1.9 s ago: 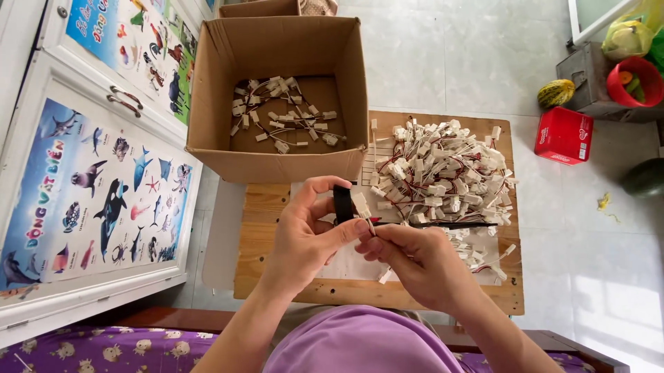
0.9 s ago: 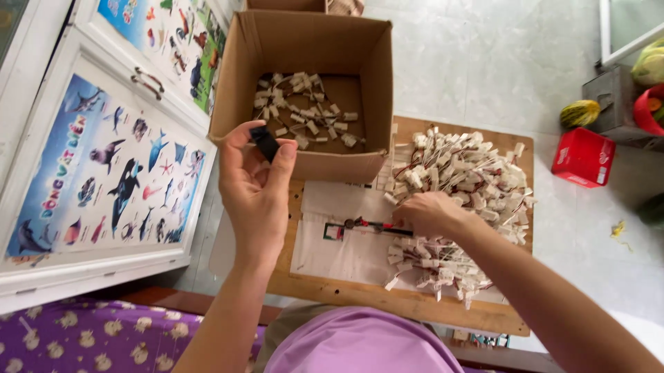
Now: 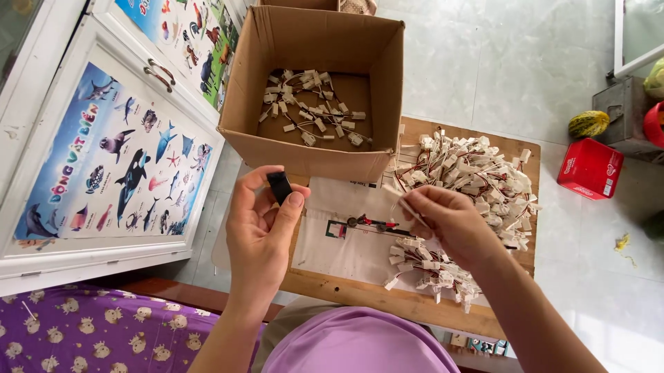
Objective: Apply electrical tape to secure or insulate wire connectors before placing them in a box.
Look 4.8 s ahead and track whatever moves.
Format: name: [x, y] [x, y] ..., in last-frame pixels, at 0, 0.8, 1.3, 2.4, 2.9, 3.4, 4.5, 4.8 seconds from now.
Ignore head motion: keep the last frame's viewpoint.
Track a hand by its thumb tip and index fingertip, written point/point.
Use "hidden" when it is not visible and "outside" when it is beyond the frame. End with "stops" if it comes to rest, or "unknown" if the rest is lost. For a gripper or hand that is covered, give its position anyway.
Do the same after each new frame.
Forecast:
black electrical tape roll: [280, 188] [359, 251] [377, 247] [382, 225] [382, 240] [385, 227] [375, 271] [375, 296]
white wire connector: [411, 207] [377, 222] [383, 228] [389, 245] [383, 268] [384, 253] [384, 244] [379, 271]
left hand: [296, 196]/[281, 174] [359, 256]/[326, 197] [378, 242]/[339, 192] [347, 203]/[385, 219] [382, 237]/[364, 190] [384, 250]/[355, 186] [382, 250]/[380, 260] [377, 251]/[387, 256]
right hand: [419, 193]/[408, 201] [382, 232]/[380, 221] [390, 237]/[391, 229] [402, 248]/[397, 239] [399, 270]/[394, 270] [401, 256]/[397, 260] [392, 249]/[390, 236] [395, 267]/[390, 252]

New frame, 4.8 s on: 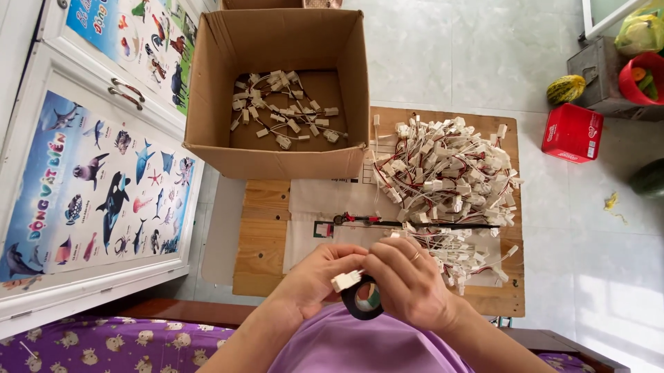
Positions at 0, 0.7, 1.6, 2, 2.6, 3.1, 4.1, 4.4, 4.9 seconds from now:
black electrical tape roll: [363, 297] [341, 209] [205, 175] [232, 205] [353, 251] [365, 247] [362, 258] [368, 228] [376, 231]
white wire connector: [362, 273] [372, 234] hidden hidden hidden hidden hidden hidden hidden
white wire connector: hidden hidden [386, 163] [347, 223] [356, 223] [368, 227] [370, 251] stops
left hand: [360, 252]/[371, 255] [358, 227]/[347, 197] [216, 166]/[194, 157] [246, 208]/[232, 190] [351, 246]/[305, 205] [363, 228]/[316, 194] [333, 222]/[364, 228] [375, 258]/[337, 195] [378, 261]/[336, 191]
right hand: [374, 268]/[367, 254] [378, 249]/[370, 249] [390, 164]/[392, 166] [352, 229]/[344, 222] [363, 230]/[359, 223] [378, 235]/[378, 228] [381, 250]/[375, 237] [385, 253]/[385, 255] [390, 250]/[385, 252]

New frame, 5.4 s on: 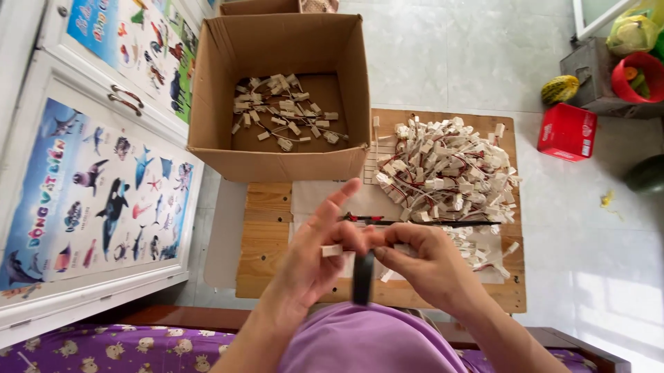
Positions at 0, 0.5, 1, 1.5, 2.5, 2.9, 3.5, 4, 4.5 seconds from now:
black electrical tape roll: [363, 278] [368, 230] [360, 271] [342, 216] [211, 118] [325, 202] [345, 233] [320, 204] [302, 231]
white wire connector: [368, 250] [371, 232] [367, 237] [363, 242] hidden hidden hidden hidden hidden
white wire connector: hidden hidden hidden hidden [385, 180] [397, 212] [386, 239] [356, 218] [361, 223]
left hand: [328, 206]/[356, 184] [366, 250]/[368, 206] [367, 241]/[375, 247] [354, 233]/[351, 202] [237, 109]/[216, 103] [359, 220]/[336, 189] [369, 246]/[356, 220] [336, 213]/[328, 191] [309, 238]/[307, 211]
right hand: [379, 251]/[379, 251] [376, 242]/[378, 237] [378, 241]/[377, 233] [376, 242]/[360, 237] [396, 185]/[396, 184] [412, 178]/[406, 184] [396, 228]/[399, 194] [356, 216]/[355, 213] [373, 227]/[371, 223]

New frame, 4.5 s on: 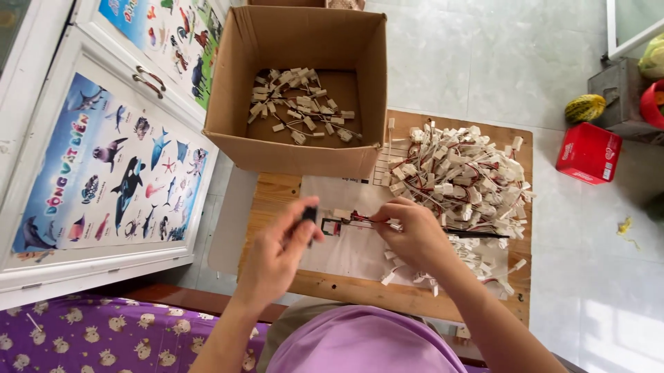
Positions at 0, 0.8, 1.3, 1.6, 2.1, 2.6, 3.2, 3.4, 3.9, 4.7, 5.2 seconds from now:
black electrical tape roll: [309, 220] [366, 242] [364, 236] [363, 235] [364, 239] [365, 241] [368, 240] [367, 237] [379, 206] [376, 259] [366, 246]
white wire connector: [368, 219] [370, 221] [370, 221] [370, 220] [368, 223] [369, 221] [369, 221] [370, 219] [376, 224] [386, 228] [375, 247]
left hand: [315, 227]/[316, 200] [367, 233]/[321, 187] [365, 238]/[325, 188] [363, 244]/[327, 190] [369, 244]/[329, 192] [361, 239]/[317, 194] [366, 218]/[320, 183] [369, 218]/[321, 181] [334, 212]/[377, 235] [380, 233]/[386, 212] [347, 185]/[371, 174]
right hand: [379, 223]/[377, 219] [382, 229]/[377, 222] [378, 228]/[378, 223] [375, 229]/[377, 224] [374, 236]/[374, 228] [379, 232]/[377, 227] [376, 236]/[381, 237] [376, 239]/[381, 233] [395, 233]/[395, 227] [400, 232]/[395, 233] [386, 248]/[379, 247]

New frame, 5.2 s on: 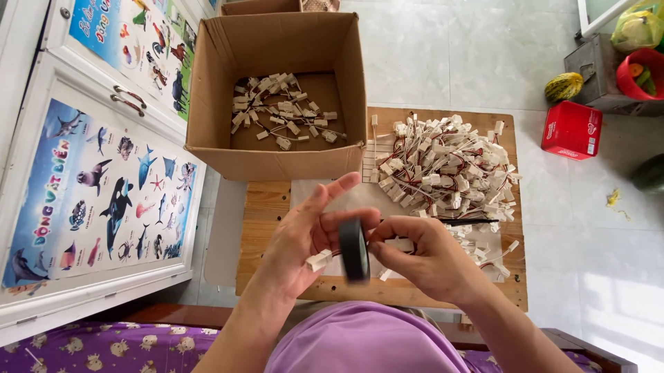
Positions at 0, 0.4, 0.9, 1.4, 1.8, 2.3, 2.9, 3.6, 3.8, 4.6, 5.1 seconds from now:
black electrical tape roll: [354, 250] [380, 207] [366, 219] [362, 227] [351, 282] [330, 199] [320, 187] [213, 113] [241, 155] [281, 219] [310, 238]
white wire connector: [363, 249] [369, 222] [366, 226] [366, 209] [352, 246] [365, 220] [361, 199] hidden hidden hidden hidden
white wire connector: hidden hidden hidden hidden hidden hidden hidden hidden [412, 228] [346, 216] [340, 222]
left hand: [327, 191]/[352, 177] [365, 235]/[331, 178] [368, 242]/[349, 189] [364, 237]/[365, 210] [355, 240]/[365, 243] [342, 215]/[333, 188] [344, 193]/[323, 165] [236, 107]/[209, 103] [263, 156]/[239, 139] [293, 228]/[280, 201] [309, 242]/[265, 188]
right hand: [374, 249]/[368, 248] [389, 231]/[388, 237] [384, 233]/[382, 238] [372, 222]/[372, 208] [369, 253]/[358, 235] [380, 219]/[363, 217] [364, 213]/[361, 213] [422, 239]/[409, 221] [413, 232]/[415, 230] [348, 217]/[343, 213] [355, 224]/[348, 224]

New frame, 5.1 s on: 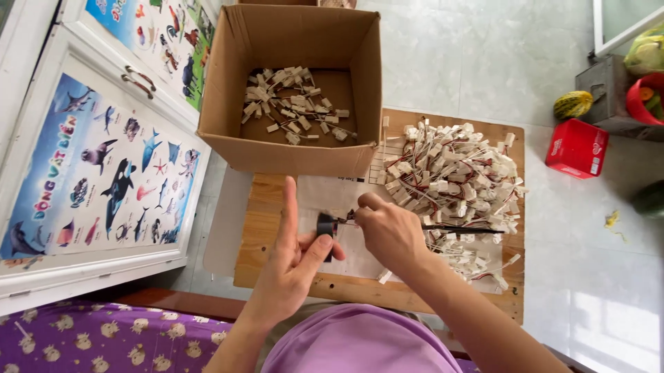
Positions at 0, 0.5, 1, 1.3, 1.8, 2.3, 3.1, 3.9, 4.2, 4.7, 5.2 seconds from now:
black electrical tape roll: [326, 232] [366, 242] [369, 239] [369, 239] [375, 233] [376, 239] [361, 244] [380, 232] [373, 224] [369, 276] [366, 204]
white wire connector: [353, 220] [374, 219] [378, 222] [375, 221] [376, 218] [380, 243] [379, 258] [378, 237] [378, 229] [373, 243] [390, 233]
left hand: [325, 236]/[286, 178] [364, 238]/[328, 188] [368, 235]/[333, 188] [367, 227]/[331, 184] [358, 242]/[334, 200] [328, 202]/[376, 210] [335, 206]/[359, 203] [383, 248]/[353, 179] [376, 244]/[370, 199] [372, 243]/[386, 245] [377, 222]/[372, 195]
right hand: [368, 223]/[360, 223] [383, 224]/[381, 223] [382, 229]/[379, 217] [382, 232]/[379, 223] [386, 220]/[388, 221] [389, 244]/[389, 246] [382, 255]/[380, 263] [398, 239]/[394, 245] [386, 237]/[385, 235] [385, 255]/[379, 235] [399, 241]/[386, 238]

